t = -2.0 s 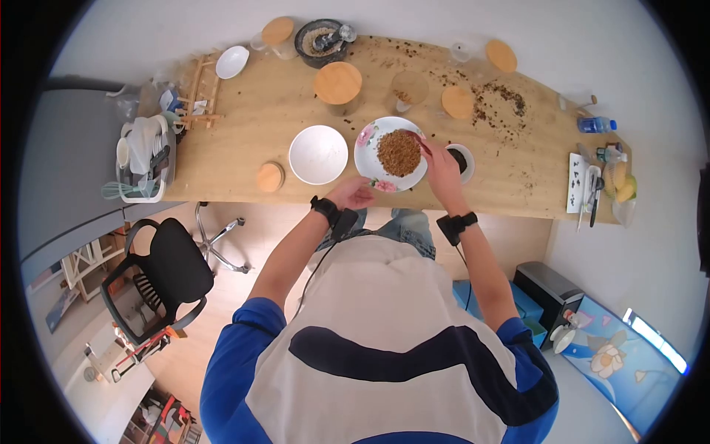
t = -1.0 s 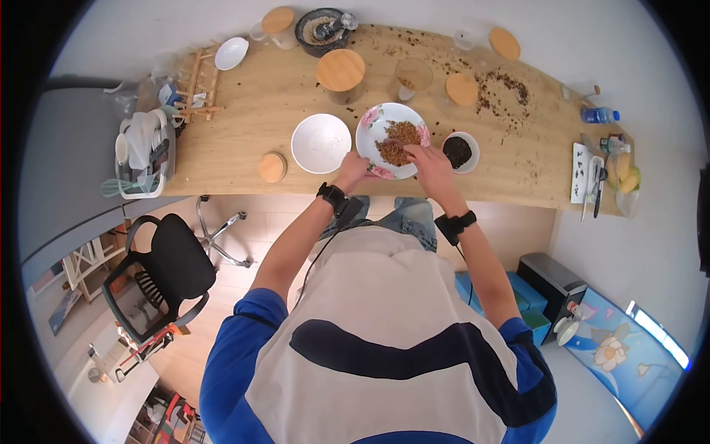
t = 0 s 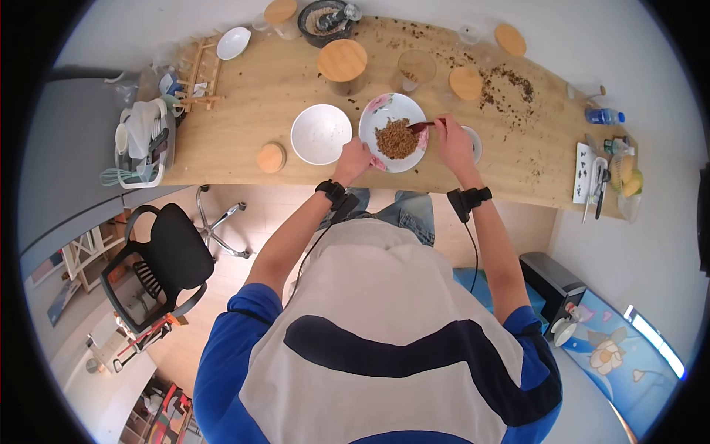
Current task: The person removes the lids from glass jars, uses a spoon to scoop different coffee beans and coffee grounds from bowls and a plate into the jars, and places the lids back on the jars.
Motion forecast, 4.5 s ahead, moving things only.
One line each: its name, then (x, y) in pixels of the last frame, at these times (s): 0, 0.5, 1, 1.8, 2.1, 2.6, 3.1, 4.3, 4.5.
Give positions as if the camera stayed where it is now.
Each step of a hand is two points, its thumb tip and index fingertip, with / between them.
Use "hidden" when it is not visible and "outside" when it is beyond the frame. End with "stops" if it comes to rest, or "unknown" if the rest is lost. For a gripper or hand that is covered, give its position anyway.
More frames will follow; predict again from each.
red-brown wooden spoon: (425, 124) (406, 143) (396, 129) (422, 126) (433, 99) (453, 75) (465, 86) (415, 135) (404, 124)
left hand: (367, 144)/(365, 151) (367, 138)/(363, 147) (371, 145)/(368, 151) (362, 118)/(377, 123) (389, 68)/(407, 64) (404, 39)/(420, 38) (434, 57)/(429, 33) (374, 155)/(381, 161) (373, 158)/(383, 158)
right hand: (437, 124)/(440, 120) (434, 132)/(427, 137) (430, 126)/(419, 129) (460, 129)/(448, 131) (471, 112)/(459, 111) (485, 89)/(477, 86) (489, 102)/(485, 96) (420, 144)/(420, 133) (415, 140)/(413, 131)

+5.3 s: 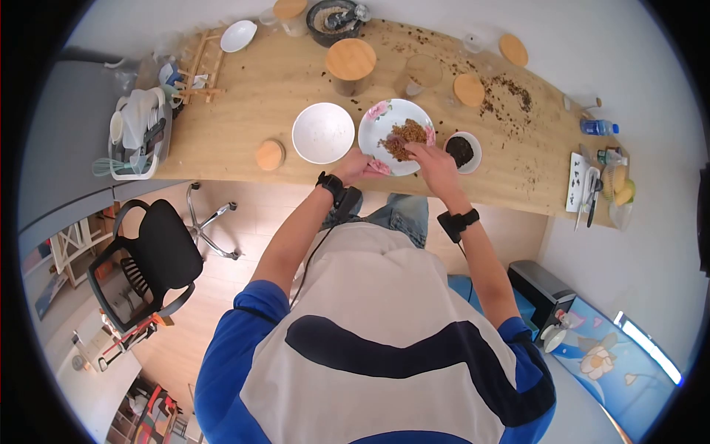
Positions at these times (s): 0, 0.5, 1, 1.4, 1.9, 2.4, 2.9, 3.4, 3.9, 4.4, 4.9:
red-brown wooden spoon: (406, 148) (393, 150) (404, 156) (406, 141) (408, 132) (426, 136) (403, 140) (398, 129) (409, 133) (451, 92) (471, 81)
left hand: (373, 159)/(382, 157) (374, 159)/(383, 155) (374, 159)/(383, 157) (368, 156)/(376, 156) (366, 149)/(372, 152) (358, 145)/(357, 152) (363, 141)/(360, 150) (367, 143)/(365, 152) (369, 152)/(373, 160) stops
right hand: (413, 158)/(408, 146) (411, 168)/(402, 155) (419, 170)/(409, 158) (420, 156)/(415, 145) (419, 147)/(418, 136) (445, 130)/(446, 128) (435, 130)/(424, 136) (432, 126)/(421, 130) (444, 132)/(433, 134) (487, 104)/(474, 103) (489, 101)/(487, 93)

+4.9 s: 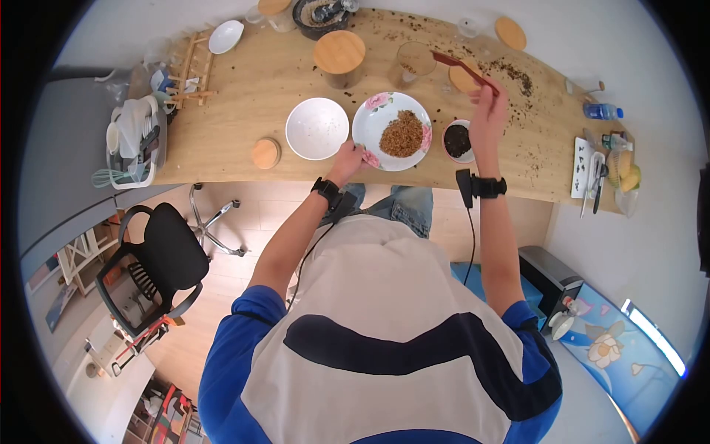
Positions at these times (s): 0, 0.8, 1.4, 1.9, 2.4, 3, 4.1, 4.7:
red-brown wooden spoon: (465, 68) (413, 117) (425, 123) (428, 131) (406, 134) (396, 126) (445, 56) (419, 120)
left hand: (363, 146)/(365, 153) (360, 142)/(362, 148) (363, 138)/(363, 145) (362, 135)/(360, 141) (366, 133)/(362, 139) (359, 135)/(360, 142) (361, 149)/(368, 153) (364, 140)/(359, 142)
right hand: (486, 88)/(483, 80) (422, 137)/(422, 123) (430, 129)/(432, 123) (443, 117)/(445, 119) (433, 123)/(424, 130) (429, 122)/(418, 125) (470, 65)/(464, 62) (432, 139)/(427, 124)

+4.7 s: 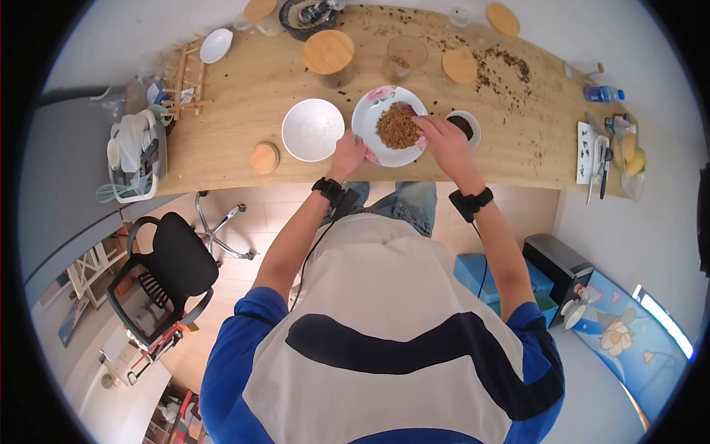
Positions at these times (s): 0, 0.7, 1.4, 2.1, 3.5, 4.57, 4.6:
red-brown wooden spoon: (413, 114) (421, 113) (407, 133) (389, 126) (434, 101) (421, 132) (420, 132)
left hand: (361, 138)/(356, 140) (355, 137)/(357, 139) (352, 134)/(351, 140) (353, 138)/(353, 144) (357, 143)/(352, 146) (358, 123)/(355, 124) (359, 123)/(355, 125)
right hand: (427, 132)/(421, 118) (431, 114)/(431, 111) (428, 116)/(423, 124) (424, 117)/(414, 122) (447, 112)/(446, 100) (441, 116)/(440, 121) (441, 116)/(439, 122)

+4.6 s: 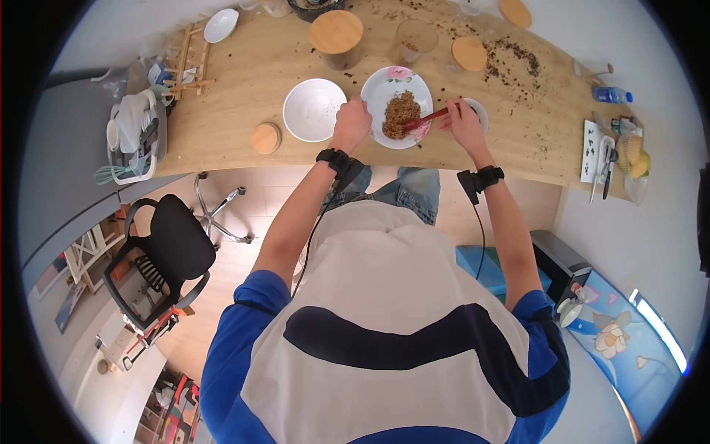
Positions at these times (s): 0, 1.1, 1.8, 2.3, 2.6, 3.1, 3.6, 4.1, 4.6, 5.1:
red-brown wooden spoon: (427, 118) (424, 109) (449, 68) (453, 38) (467, 72) (425, 95) (394, 105) (415, 97) (439, 110) (417, 127)
white plate with pink flowers: (396, 108) (395, 112) (405, 110) (405, 110) (405, 110) (405, 110) (395, 110) (393, 113) (390, 114) (380, 115)
open clear glass jar: (414, 42) (414, 42) (414, 42) (414, 40) (418, 40) (399, 45) (392, 46) stops
left hand: (365, 105)/(361, 107) (365, 116)/(360, 123) (389, 39)/(410, 34) (411, 36)/(392, 16) (431, 58)/(409, 15) (405, 60)/(387, 19) (367, 129)/(355, 143) (374, 133)/(373, 135) (368, 132)/(366, 132) (351, 123)/(349, 129)
right hand: (450, 103)/(446, 109) (460, 106)/(449, 109) (491, 80)/(478, 80) (470, 50)/(470, 43) (482, 93)/(482, 88) (427, 106)/(427, 98) (391, 111)/(393, 106) (415, 105)/(415, 99) (441, 108)/(444, 106) (427, 116)/(428, 122)

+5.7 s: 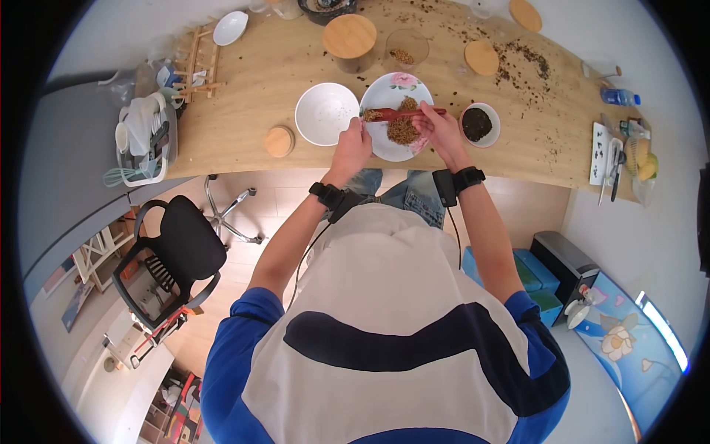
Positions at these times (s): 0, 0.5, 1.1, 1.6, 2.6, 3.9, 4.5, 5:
red-brown wooden spoon: (403, 113) (419, 117) (436, 113) (445, 66) (418, 110) (410, 152) (444, 118) (419, 128)
left hand: (368, 128)/(365, 129) (369, 134)/(367, 135) (373, 130)/(370, 137) (376, 30)/(398, 26) (374, 146)/(373, 163) (375, 140)/(375, 134) (372, 131)/(375, 133) (377, 126)/(374, 128)
right hand: (425, 104)/(420, 109) (441, 109)/(435, 114) (461, 109)/(455, 114) (474, 66)/(466, 69) (423, 124)/(423, 114) (416, 159)/(416, 150) (448, 111)/(453, 113) (436, 116)/(432, 122)

